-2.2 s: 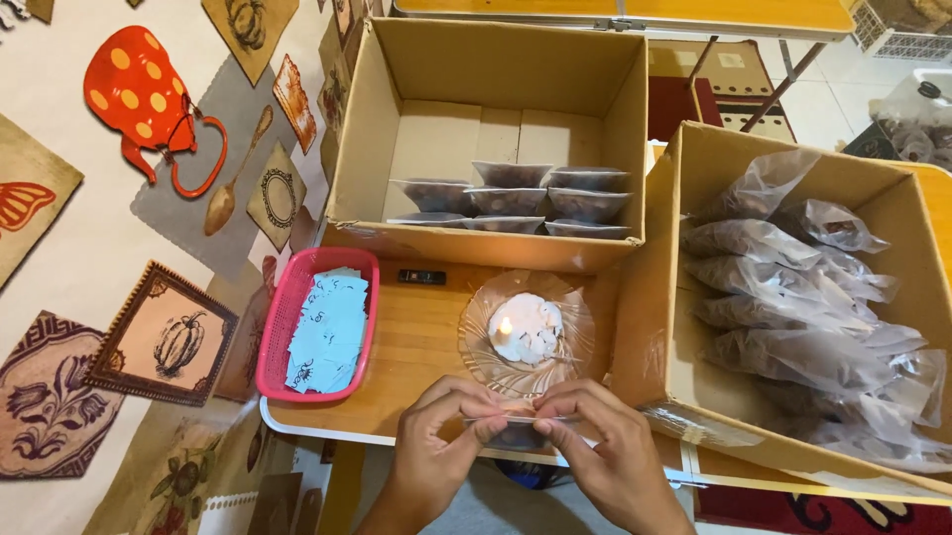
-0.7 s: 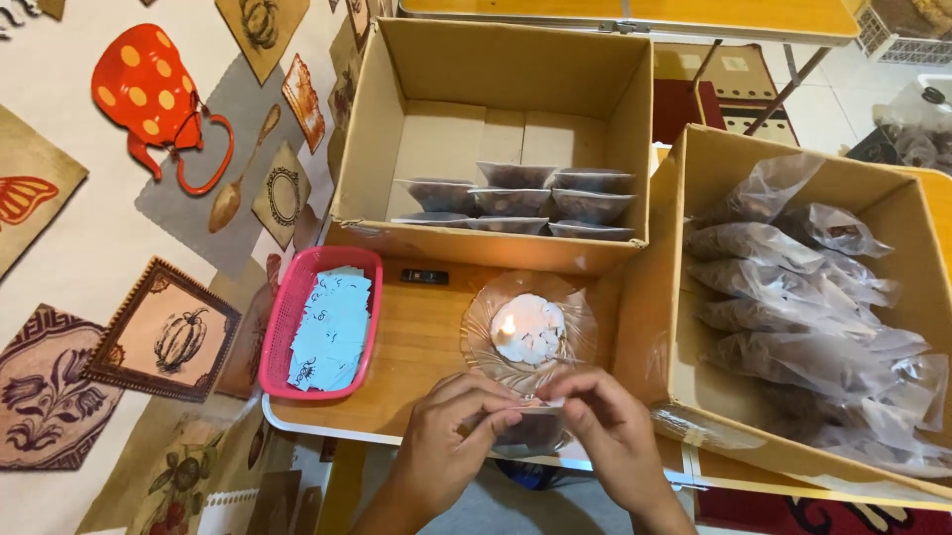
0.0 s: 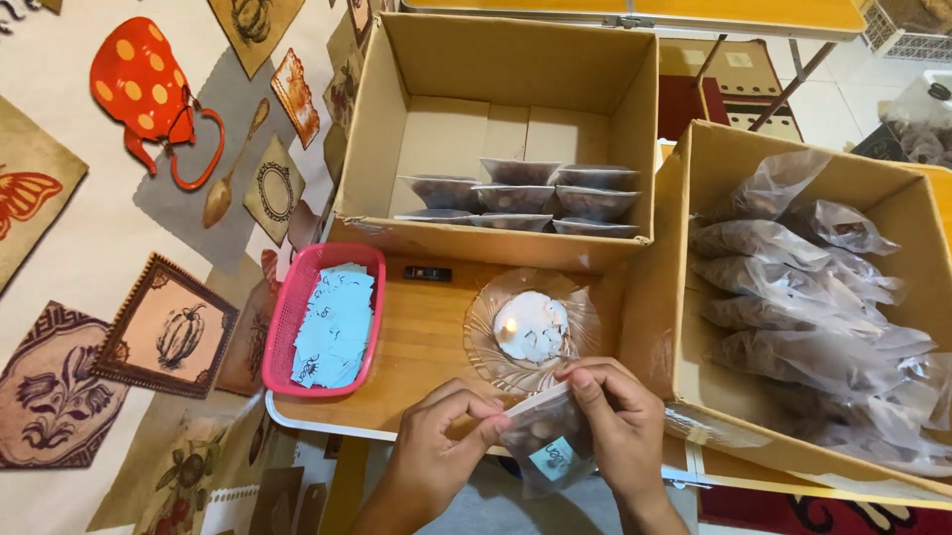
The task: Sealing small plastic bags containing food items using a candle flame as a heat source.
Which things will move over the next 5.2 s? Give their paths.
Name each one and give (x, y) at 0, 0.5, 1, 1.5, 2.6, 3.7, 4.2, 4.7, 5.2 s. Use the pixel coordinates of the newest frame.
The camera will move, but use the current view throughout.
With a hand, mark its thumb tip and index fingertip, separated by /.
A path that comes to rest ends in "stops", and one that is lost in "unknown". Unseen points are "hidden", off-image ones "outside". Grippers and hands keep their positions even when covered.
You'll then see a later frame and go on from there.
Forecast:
small clear food bag with blue label: (546, 443) (531, 457) (534, 462) (537, 459) (529, 461) (526, 398) (527, 387) (533, 379) (532, 378)
left hand: (505, 419)/(500, 427) (461, 397)/(480, 410) (513, 416)/(518, 427) (487, 424)/(491, 448) (510, 410)/(520, 422) (480, 364)/(493, 358) (481, 357)/(494, 364) (486, 355)/(486, 368) (479, 356)/(480, 370)
right hand: (576, 373)/(560, 383) (549, 390)/(536, 391) (540, 384)/(533, 391) (556, 376)/(547, 387) (529, 390)/(527, 401) (550, 325)/(544, 345) (547, 330)/(542, 335) (543, 316)/(539, 326) (535, 311)/(534, 327)

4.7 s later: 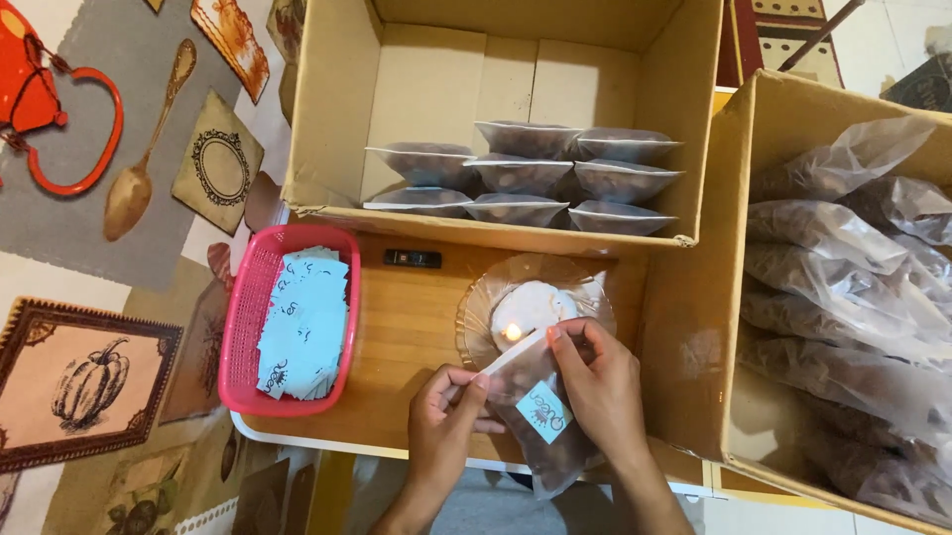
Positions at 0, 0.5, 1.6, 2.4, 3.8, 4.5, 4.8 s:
small clear food bag with blue label: (541, 410) (539, 408) (543, 401) (547, 398) (524, 504) outside outside
left hand: (484, 378)/(485, 390) (475, 378)/(477, 392) (484, 372)/(485, 391) (491, 363)/(487, 382) (493, 487)/(502, 477) outside/(508, 527) (493, 521)/(504, 511)
right hand: (556, 333)/(550, 343) (546, 327)/(543, 344) (557, 320)/(555, 334) (563, 314)/(565, 324) (565, 500)/(557, 433) outside/(529, 530) (553, 528)/(541, 506)

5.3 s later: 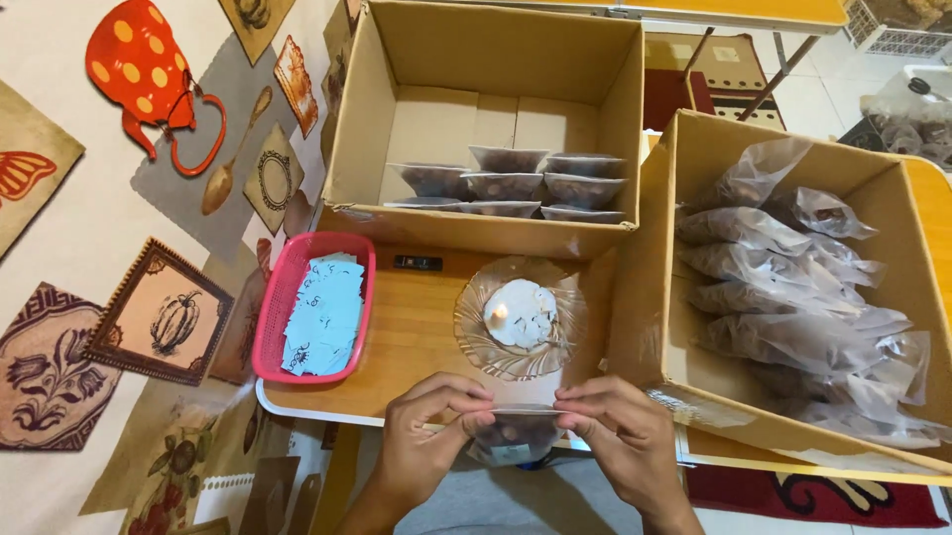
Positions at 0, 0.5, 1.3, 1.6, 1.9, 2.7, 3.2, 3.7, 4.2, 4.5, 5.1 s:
small clear food bag with blue label: (516, 434) (543, 449) (608, 442) (624, 446) (619, 459) (553, 440) (498, 414) (476, 388) (497, 378) (503, 377) (494, 365)
left hand: (491, 413)/(492, 412) (536, 424)/(541, 427) (581, 424)/(577, 426) (594, 429)/(598, 398) (607, 442)/(611, 429) (514, 394)/(511, 411) (477, 374)/(475, 380) (469, 330)/(472, 335) (491, 312)/(491, 323) (496, 315)/(494, 329) (485, 304)/(483, 314)
right hand: (560, 418)/(556, 409) (557, 432)/(555, 431) (640, 440)/(636, 441) (651, 446)/(653, 444) (637, 448)/(630, 448) (598, 424)/(588, 426) (528, 376)/(526, 386) (520, 347)/(518, 366) (545, 343)/(541, 358) (550, 343)/(545, 354) (537, 326)/(533, 340)

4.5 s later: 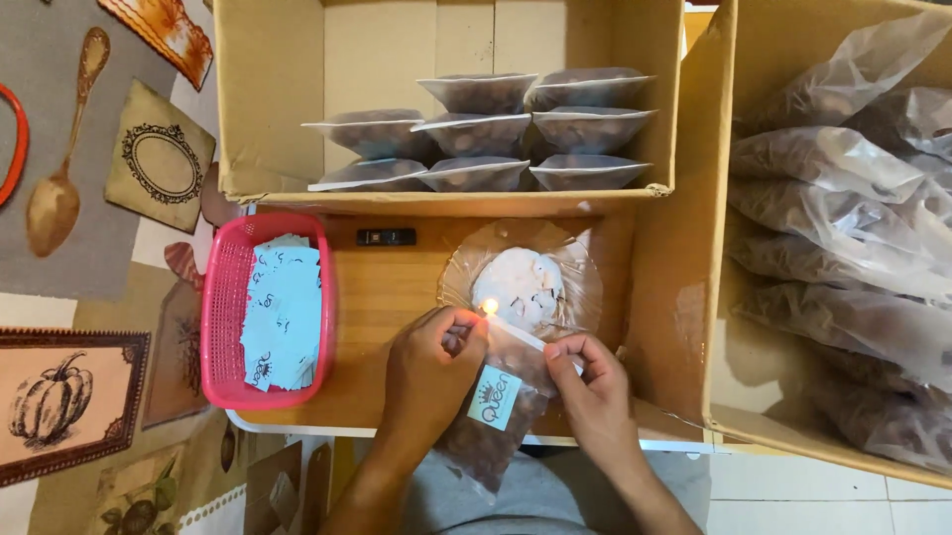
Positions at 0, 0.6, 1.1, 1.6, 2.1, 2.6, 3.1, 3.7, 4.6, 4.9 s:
small clear food bag with blue label: (494, 404) (482, 392) (490, 394) (482, 392) (478, 389) (492, 394) (467, 387) (476, 458) outside outside
left hand: (479, 327)/(477, 344) (463, 314)/(463, 323) (474, 318)/(473, 326) (462, 314)/(460, 321) (457, 311)/(456, 318) (475, 316)/(473, 325) (438, 312)/(438, 314) (444, 430)/(443, 433) outside outside/(425, 529)
right hand: (553, 349)/(547, 361) (533, 333)/(531, 349) (544, 338)/(543, 355) (533, 333)/(530, 346) (529, 325)/(521, 339) (550, 336)/(546, 344) (513, 323)/(509, 339) (527, 432)/(522, 430) outside outside/(545, 515)

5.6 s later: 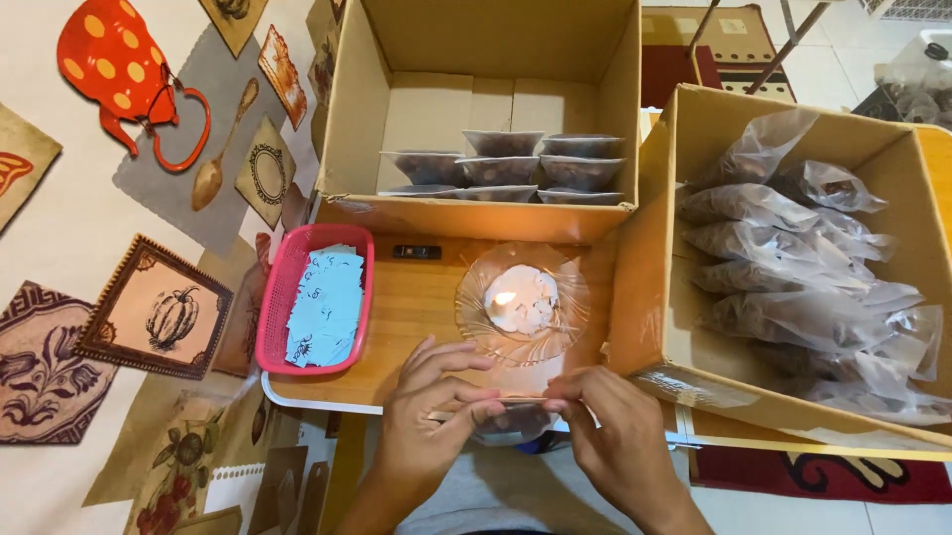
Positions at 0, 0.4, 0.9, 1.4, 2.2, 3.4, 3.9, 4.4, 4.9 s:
small clear food bag with blue label: (513, 418) (509, 418) (507, 400) (499, 404) (481, 396) (525, 369) (531, 352) (530, 344) (521, 343)
left hand: (499, 402)/(496, 403) (476, 395)/(467, 404) (479, 389)/(487, 381) (490, 385)/(495, 386) (429, 372)/(444, 374) (485, 331)/(493, 332) (484, 306)/(488, 311) (484, 304)/(487, 312) (473, 304)/(472, 312)
right hand: (551, 398)/(552, 398) (556, 401)/(561, 396) (521, 408)/(528, 351) (503, 386)/(511, 382) (564, 392)/(563, 397) (547, 317)/(543, 325) (556, 287)/(547, 310) (550, 279)/(552, 308) (534, 275)/(538, 303)

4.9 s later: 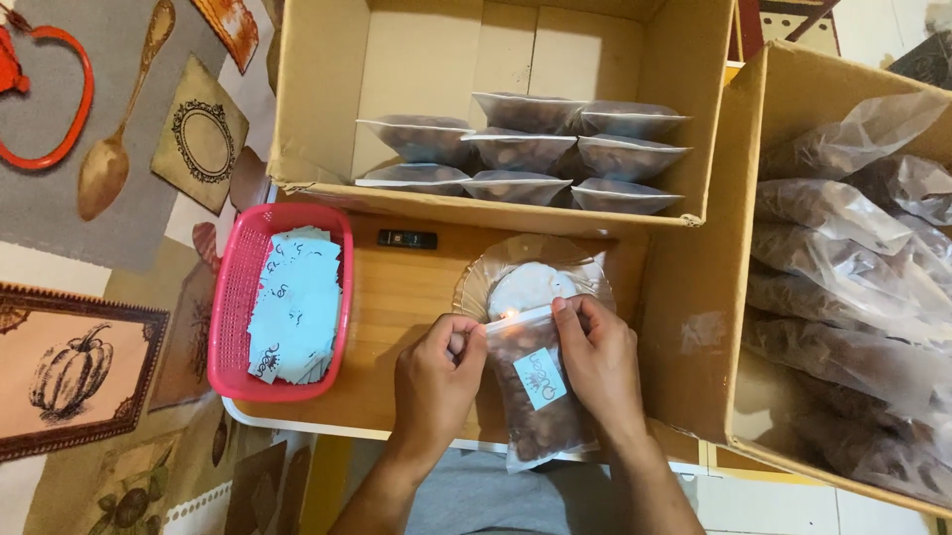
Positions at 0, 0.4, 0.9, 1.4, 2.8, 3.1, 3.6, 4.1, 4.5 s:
small clear food bag with blue label: (538, 386) (527, 391) (542, 392) (539, 387) (543, 393) (539, 391) (523, 404) (516, 412) (520, 411)
left hand: (479, 333)/(478, 342) (465, 340)/(466, 347) (485, 339)/(483, 360) (482, 332)/(477, 357) (484, 344)/(487, 372) (477, 347)/(484, 368) (452, 370)/(462, 393) (444, 383)/(452, 407) (447, 386)/(455, 410)
right hand: (559, 301)/(561, 333) (544, 304)/(547, 339) (566, 308)/(564, 340) (562, 301)/(561, 332) (567, 315)/(555, 330) (557, 309)/(549, 323) (536, 322)/(529, 343) (523, 327)/(523, 357) (525, 328)/(522, 354)

